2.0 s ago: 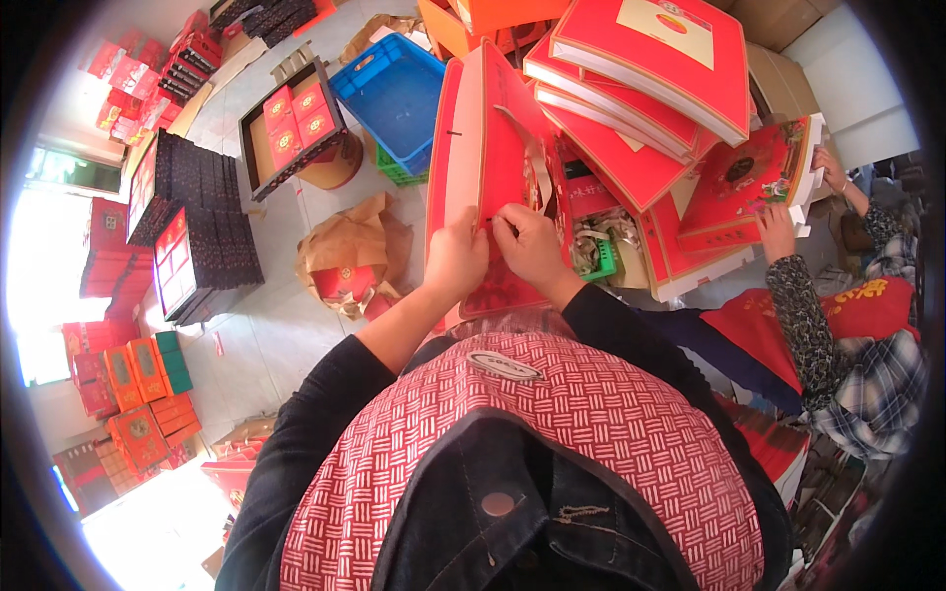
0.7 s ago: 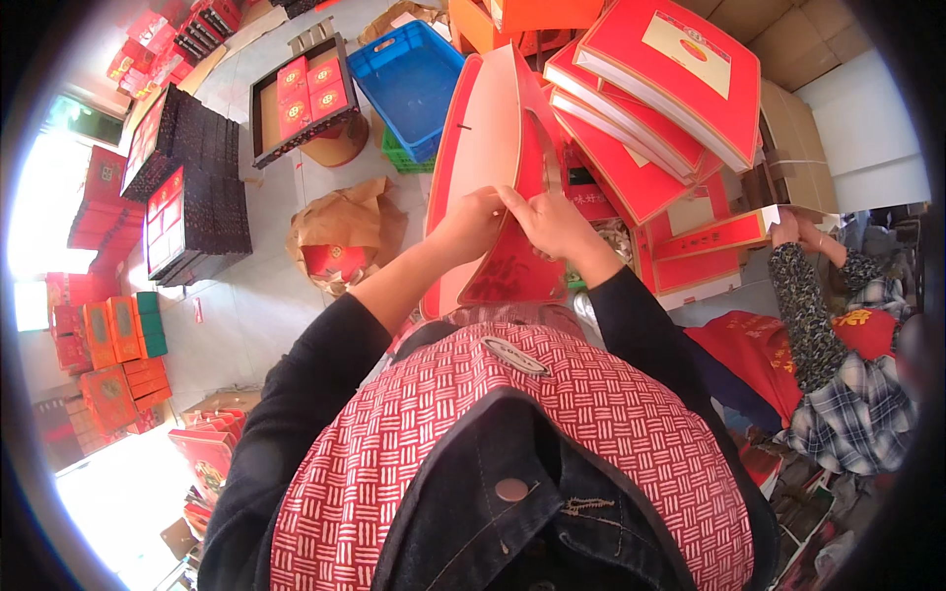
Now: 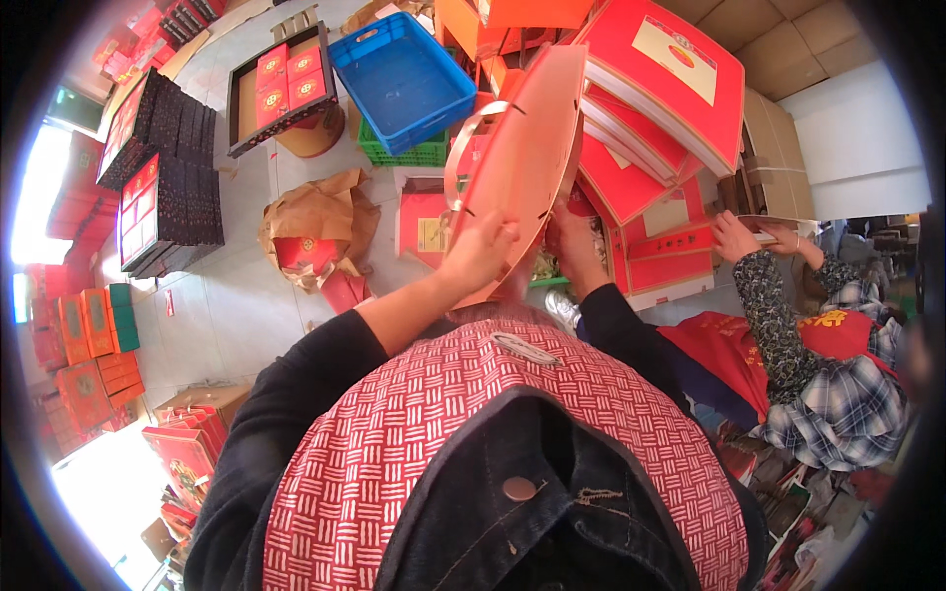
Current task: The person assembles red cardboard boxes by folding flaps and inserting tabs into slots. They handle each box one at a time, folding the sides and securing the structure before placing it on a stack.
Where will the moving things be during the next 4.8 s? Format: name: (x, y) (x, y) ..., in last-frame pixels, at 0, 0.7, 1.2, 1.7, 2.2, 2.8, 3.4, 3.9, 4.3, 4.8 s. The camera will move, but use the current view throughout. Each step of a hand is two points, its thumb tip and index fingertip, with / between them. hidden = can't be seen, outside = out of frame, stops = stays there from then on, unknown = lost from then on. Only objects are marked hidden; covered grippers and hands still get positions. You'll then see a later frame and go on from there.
red cardboard gift bag: (520, 163) (549, 183) (550, 195) (179, 369) (153, 485) (192, 480) (192, 480) (192, 480) (192, 480) hidden
left hand: (510, 229)/(508, 218) (507, 200)/(494, 175) (480, 217)/(481, 202) (182, 445)/(156, 425) (172, 500)/(156, 493) (220, 510)/(212, 512) (397, 393)/(400, 381) (381, 385)/(382, 383) (453, 335)/(453, 333) (463, 298)/(463, 301)
right hand: (558, 198)/(546, 225) (565, 207)/(568, 215) (599, 199)/(584, 201) (531, 259)/(534, 267) (438, 355)/(447, 355) (457, 353)/(464, 353) (520, 321)/(524, 323) (574, 256)/(574, 259) (598, 225)/(591, 229) (578, 234)/(572, 243)

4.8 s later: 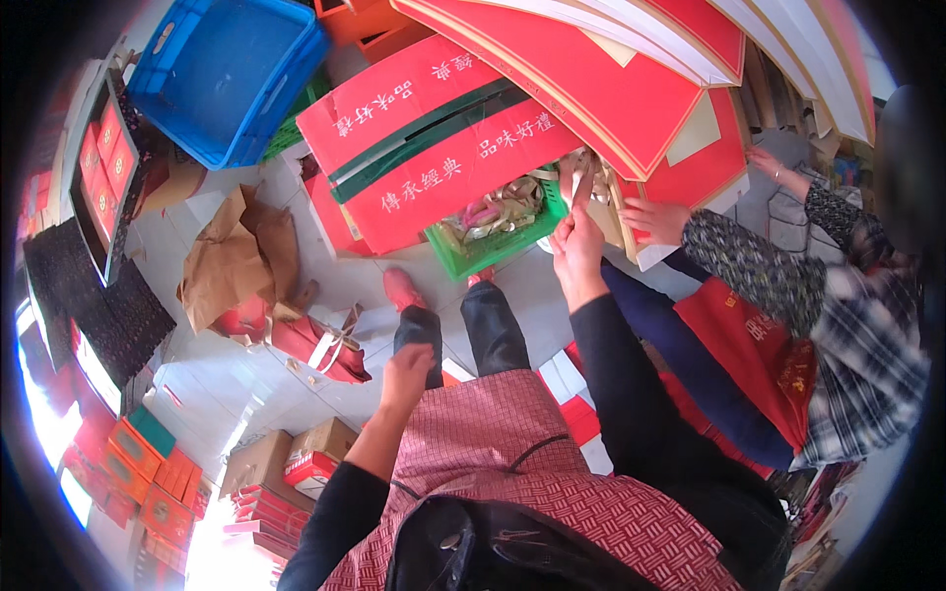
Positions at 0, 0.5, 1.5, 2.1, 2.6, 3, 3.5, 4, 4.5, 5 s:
red cardboard gift bag: (813, 52) (813, 52) (813, 52) hidden outside (337, 142) (363, 143) (531, 229) (561, 271) (560, 238)
gold ribbon handle: (576, 189) (465, 351) (672, 159) (781, 205) (676, 318) (652, 191) hidden hidden hidden hidden
gold ribbon handle: hidden (443, 259) (442, 147) (405, 75) stops
left hand: (427, 353)/(429, 349) (464, 279)/(482, 274) (515, 134)/(515, 155) outside (192, 212)/(189, 119) (165, 236)/(151, 172) (404, 147)/(455, 48) (507, 62)/(516, 35) (541, 75)/(548, 36) (578, 83)/(570, 59)
right hand: (574, 206)/(567, 226) (475, 378)/(471, 390) (744, 141)/(720, 143) (816, 155)/(793, 136) (692, 268)/(695, 205) (657, 125)/(673, 105) (677, 85)/(668, 68) (608, 102)/(578, 102) (606, 90)/(589, 98) (604, 88)/(611, 94)

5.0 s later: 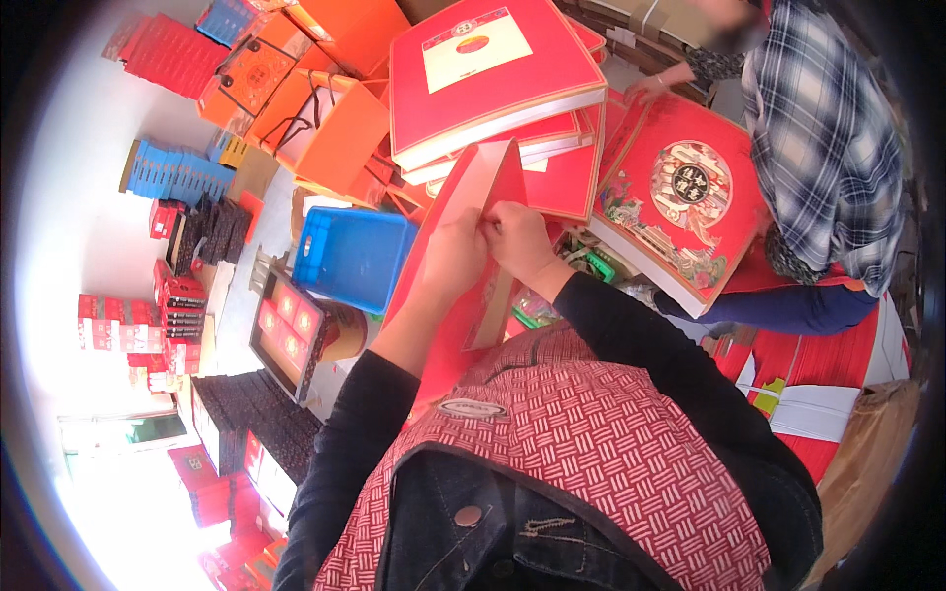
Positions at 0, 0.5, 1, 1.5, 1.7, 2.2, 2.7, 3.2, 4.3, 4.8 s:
red cardboard gift bag: (466, 266) (474, 259) (472, 264) (477, 268) (475, 267) (473, 256) (495, 259) (493, 261) (428, 265) (386, 308)
gold ribbon handle: hidden (514, 266) hidden hidden hidden hidden hidden hidden (489, 228) (484, 263)
left hand: (476, 229)/(477, 220) (482, 217)/(485, 227) (471, 223)/(484, 222) (478, 236)/(480, 222) (486, 239)/(490, 225) (484, 218)/(482, 206) (507, 240)/(505, 235) (513, 229)/(511, 221) (410, 340)/(406, 326) (368, 409)/(365, 403)
right hand: (488, 222)/(494, 221) (490, 217)/(488, 227) (510, 209)/(516, 236) (513, 217)/(519, 224) (512, 216)/(518, 218) (510, 213)/(518, 209) (527, 220)/(529, 215) (521, 215)/(513, 212) (485, 223)/(487, 220) (586, 237)/(592, 252)

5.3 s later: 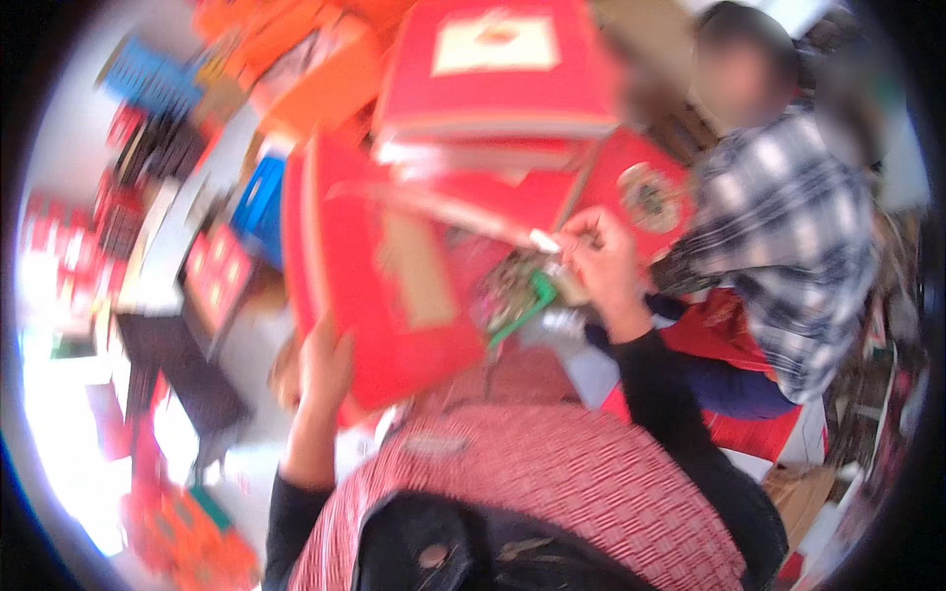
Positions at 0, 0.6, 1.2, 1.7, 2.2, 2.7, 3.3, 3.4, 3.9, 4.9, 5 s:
red cardboard gift bag: (377, 281) (386, 266) (377, 259) (367, 245) (393, 257) (380, 250) (373, 250) (368, 240) (386, 244) (416, 222) (411, 224)
gold ribbon handle: (451, 211) (398, 247) (396, 218) (410, 220) (408, 239) (395, 230) (383, 227) (381, 218) hidden hidden hidden
left hand: (348, 332)/(341, 323) (371, 317)/(370, 305) (372, 309)/(368, 313) (370, 295)/(359, 303) (366, 304)/(363, 305) (363, 306)/(358, 311) (366, 293)/(374, 292) (371, 296)/(377, 293) (391, 287)/(393, 300) (437, 260)/(433, 255) (433, 261)/(427, 259)
right hand: (558, 241)/(570, 240) (439, 307)/(449, 314) (395, 308)/(401, 301) (385, 302)/(397, 301) (378, 307)/(384, 317) (375, 298)/(384, 317) (359, 284)/(388, 303) (346, 282)/(389, 297) (406, 259)/(414, 251) (454, 241)/(453, 250) (454, 245)/(451, 255)

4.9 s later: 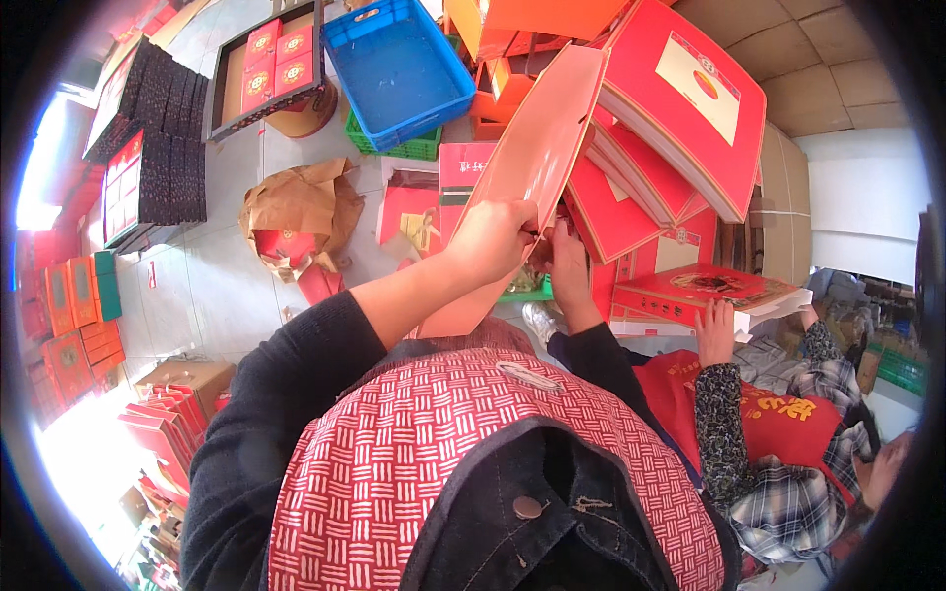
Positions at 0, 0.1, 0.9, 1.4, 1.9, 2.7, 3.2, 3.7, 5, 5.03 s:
red cardboard gift bag: (525, 185) (524, 185) (538, 182) (511, 200) (492, 228) (477, 212) (463, 202) (409, 188) (405, 194) (405, 195)
gold ribbon handle: hidden hidden hidden hidden (531, 183) (541, 209) (677, 246) (396, 165) (414, 221) (414, 222)
left hand: (528, 237)/(527, 229) (526, 236)/(521, 230) (534, 244)/(531, 232) (513, 173)/(521, 155) (421, 192)/(431, 190) (473, 128)/(472, 123) (427, 184)/(443, 146) (395, 172)/(405, 128) (369, 167)/(371, 160) (369, 167)/(372, 161)
right hand: (547, 227)/(533, 230) (550, 233)/(536, 238) (546, 242)/(541, 239) (515, 277)/(519, 263) (539, 227)/(548, 214) (545, 214)/(545, 219) (696, 206)/(685, 230) (412, 175)/(403, 201) (381, 161)/(384, 158) (381, 162)/(385, 159)

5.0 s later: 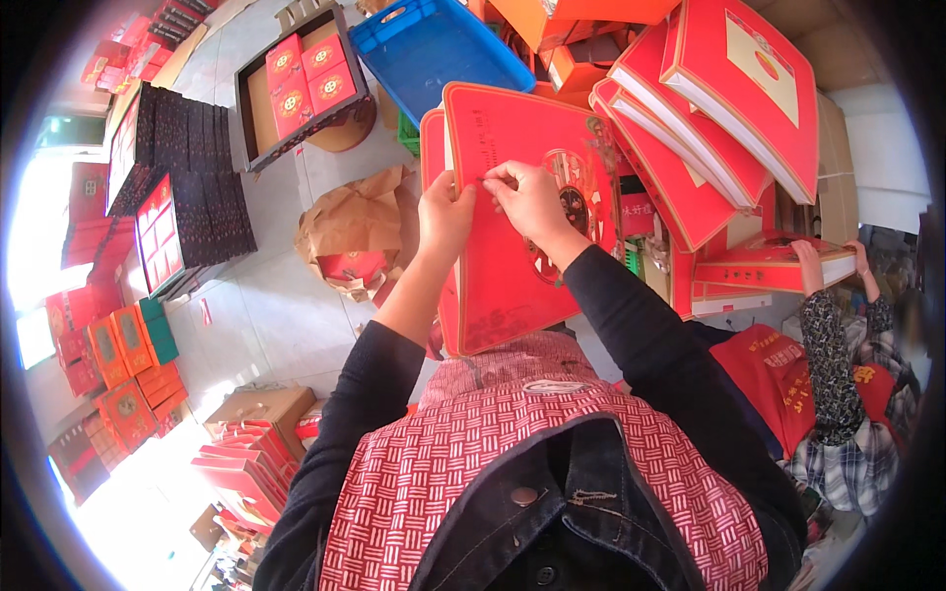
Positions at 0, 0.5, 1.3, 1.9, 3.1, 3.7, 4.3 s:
red cardboard gift bag: (517, 214) (514, 216) (513, 216) (515, 216) (534, 234) (545, 253) (540, 237)
gold ribbon handle: (535, 244) (535, 255) (545, 236) (538, 210) (633, 254) (566, 287) (550, 206)
left hand: (470, 187)/(470, 180) (472, 193)/(471, 188) (487, 179)/(500, 168) (502, 176)/(506, 166) (503, 308)/(497, 301) (530, 315)/(520, 286) (532, 305)/(518, 269)
right hand: (487, 182)/(489, 178) (485, 181)/(486, 178) (470, 155)/(497, 177) (516, 141)/(528, 164) (743, 283)/(744, 280) (605, 355)/(600, 359) (546, 281)/(550, 279)

